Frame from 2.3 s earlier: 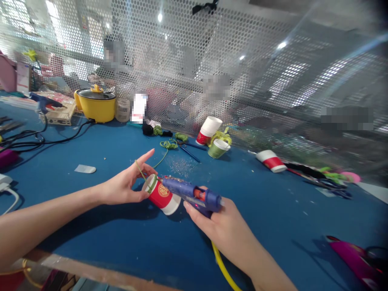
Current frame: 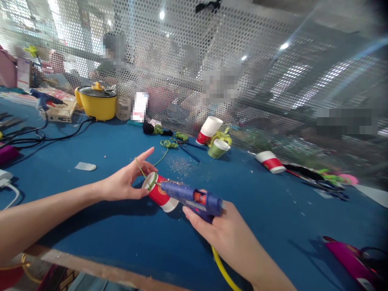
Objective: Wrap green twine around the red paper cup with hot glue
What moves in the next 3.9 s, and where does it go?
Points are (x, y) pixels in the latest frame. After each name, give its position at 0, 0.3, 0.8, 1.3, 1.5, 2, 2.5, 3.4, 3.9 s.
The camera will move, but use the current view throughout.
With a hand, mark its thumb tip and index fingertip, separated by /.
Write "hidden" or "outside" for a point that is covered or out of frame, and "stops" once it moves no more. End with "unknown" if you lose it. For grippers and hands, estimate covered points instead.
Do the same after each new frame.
blue hot glue gun: (193, 198) (190, 203) (193, 194) (199, 180) (207, 164) (199, 167) (202, 172) stops
green twine: (168, 148) (167, 147) (168, 147) (168, 147) (169, 146) (168, 146) (167, 145) (164, 154) (168, 147)
right hand: (184, 205)/(181, 202) (183, 208)/(179, 207) (186, 201)/(181, 201) (189, 188)/(190, 197) (200, 169)/(202, 177) (199, 165)/(206, 174) (140, 171)/(145, 178) (164, 163)/(167, 169) (160, 168)/(163, 174)

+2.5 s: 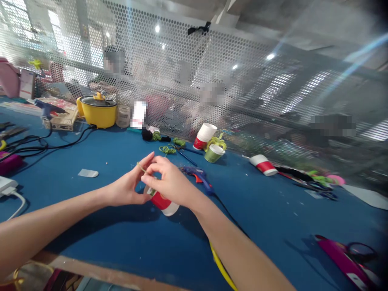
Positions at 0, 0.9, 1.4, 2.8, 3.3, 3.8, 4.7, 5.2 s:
green twine: (167, 151) (164, 160) (167, 153) stops
left hand: (152, 196)/(155, 152) (149, 198)/(156, 156) (149, 198)/(159, 158) (159, 209)/(163, 166) (152, 197)/(159, 164) (153, 200)/(159, 165) (151, 203)/(161, 183) (152, 199)/(159, 173)
right hand: (143, 177)/(148, 183) (164, 168)/(167, 174) (160, 173)/(164, 179) (163, 181)/(164, 187) (161, 185)/(160, 190) (160, 180)/(162, 186) (183, 146)/(179, 151) (205, 184)/(204, 180)

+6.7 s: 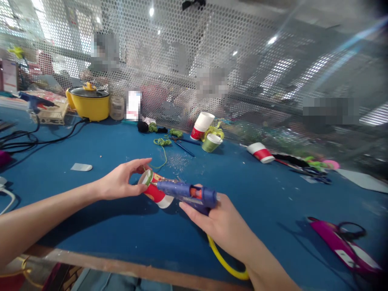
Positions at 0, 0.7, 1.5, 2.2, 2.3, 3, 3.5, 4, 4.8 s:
blue hot glue gun: (189, 193) (192, 190) (190, 198) (191, 186) (193, 188) (190, 197) (192, 186) (192, 186) (188, 198)
left hand: (145, 186)/(151, 159) (144, 187)/(153, 160) (144, 190)/(153, 160) (143, 192)/(155, 161) (143, 191)/(155, 161) (144, 190)/(153, 160) (142, 193)/(156, 162) (143, 193)/(156, 161) (144, 190)/(153, 159)
right hand: (182, 201)/(179, 198) (183, 199)/(179, 196) (183, 204)/(183, 205) (183, 193)/(179, 188) (184, 195)/(179, 192) (183, 203)/(179, 199) (184, 193)/(179, 188) (184, 195)/(178, 190) (181, 204)/(177, 198)

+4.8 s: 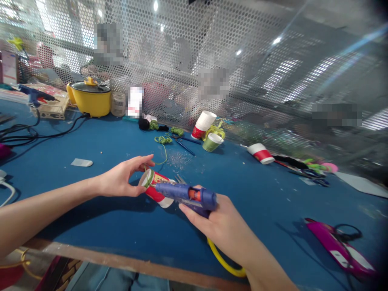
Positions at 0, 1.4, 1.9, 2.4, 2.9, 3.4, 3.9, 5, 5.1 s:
blue hot glue gun: (189, 196) (205, 154) (190, 161) (199, 167) stops
left hand: (144, 187)/(154, 157) (145, 186)/(155, 152) (145, 186)/(155, 151) (145, 185)/(155, 152) (145, 186)/(155, 149) (144, 187)/(156, 152) (144, 189)/(158, 155) (145, 201)/(155, 161) (145, 200)/(155, 159)
right hand: (181, 202)/(177, 196) (200, 159)/(202, 167) (186, 159)/(188, 163) (142, 167)/(144, 173) (155, 161)/(158, 165) (159, 163)/(161, 167) (156, 165)/(158, 170) stops

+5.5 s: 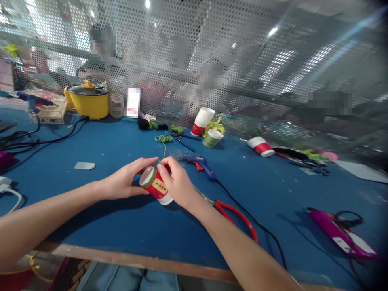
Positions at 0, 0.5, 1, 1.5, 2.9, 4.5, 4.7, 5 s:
red and white paper cup with gold emblem: (156, 185) (155, 187) (157, 188) (156, 190) (163, 194) (166, 200) (166, 198) (165, 196)
green twine: (164, 143) (164, 144) (164, 144) (164, 144) (150, 160) (141, 150) stops
left hand: (149, 191)/(158, 159) (156, 190)/(156, 165) (154, 194)/(157, 165) (156, 192)/(158, 164) (152, 190)/(161, 171) (154, 195)/(156, 153) stops
right hand: (160, 164)/(160, 170) (158, 167)/(158, 172) (159, 166)/(159, 172) (157, 168)/(157, 173) (147, 150)/(149, 152) (216, 147)/(217, 155) unknown

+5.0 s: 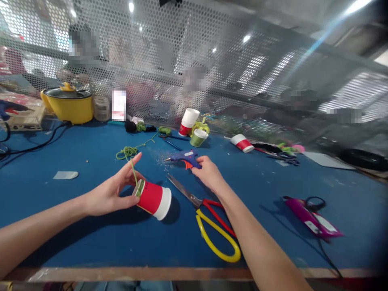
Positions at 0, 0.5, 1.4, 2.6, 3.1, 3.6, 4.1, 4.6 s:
red and white paper cup with gold emblem: (153, 199) (150, 192) stops
blue hot glue gun: (187, 158) (183, 180) (179, 191) (180, 185) (180, 183) (181, 187) (180, 191) (180, 190)
left hand: (140, 196)/(141, 153) (138, 192)/(138, 147) (138, 190)/(137, 146) (136, 196)/(142, 153) (136, 197)/(142, 152) (137, 196)/(142, 151) (138, 194)/(140, 150) (139, 193)/(139, 148)
right hand: (192, 168)/(192, 162) (174, 191)/(178, 198) (173, 199)/(174, 200) (176, 194)/(181, 200) (177, 191)/(179, 199) (176, 195)/(178, 199) stops

